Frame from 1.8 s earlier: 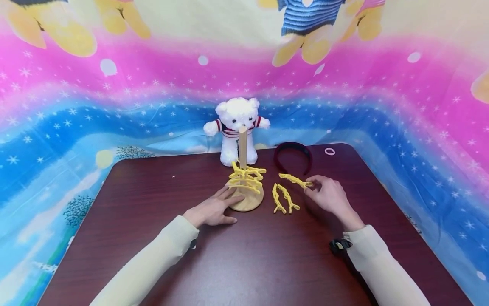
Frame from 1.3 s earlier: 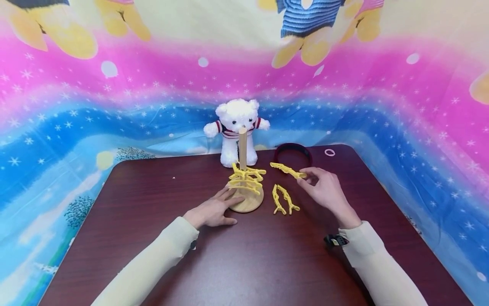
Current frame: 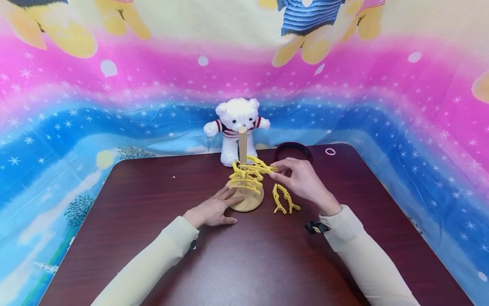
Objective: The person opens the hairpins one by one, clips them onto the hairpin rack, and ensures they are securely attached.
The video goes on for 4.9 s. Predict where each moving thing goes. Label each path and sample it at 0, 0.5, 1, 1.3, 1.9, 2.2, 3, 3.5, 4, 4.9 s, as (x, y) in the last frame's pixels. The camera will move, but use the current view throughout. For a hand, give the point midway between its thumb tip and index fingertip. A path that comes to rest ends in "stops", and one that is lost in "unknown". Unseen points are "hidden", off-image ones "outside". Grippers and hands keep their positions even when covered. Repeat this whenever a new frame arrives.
yellow hair clip: (258, 167) (248, 165) stops
right hand: (273, 172) (264, 170) (260, 169) (260, 168) (262, 166) (266, 166) (286, 185) (291, 200) (294, 206) (296, 211)

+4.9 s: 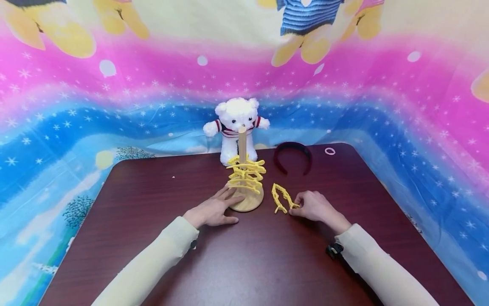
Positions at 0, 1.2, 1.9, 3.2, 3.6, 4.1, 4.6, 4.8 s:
yellow hair clip: (287, 196) (291, 182) (287, 166) (252, 157) (247, 156) stops
right hand: (296, 211) (304, 189) (300, 174) (268, 163) (263, 161) stops

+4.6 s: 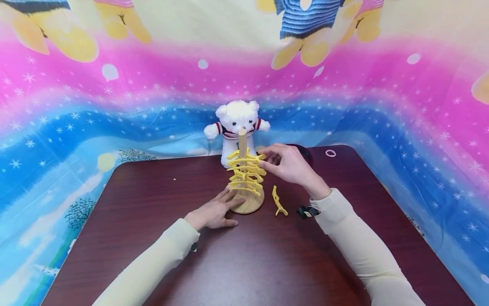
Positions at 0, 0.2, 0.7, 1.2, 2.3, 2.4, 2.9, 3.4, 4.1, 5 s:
yellow hair clip: (277, 201) (277, 201) (277, 201) (277, 201) (276, 201) (276, 201) (275, 199) (275, 198) (281, 188) (284, 163)
right hand: (261, 160) (261, 160) (266, 164) (277, 183) (282, 211) (282, 212) (283, 212) (287, 212) (294, 194) (297, 169)

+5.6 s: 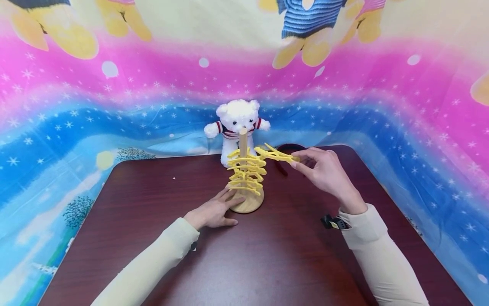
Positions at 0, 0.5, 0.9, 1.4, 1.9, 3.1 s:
yellow hair clip: (277, 155) (261, 155) (250, 153) (246, 151) (248, 149) hidden
right hand: (294, 161) (280, 160) (269, 157) (264, 154) (263, 153) unknown

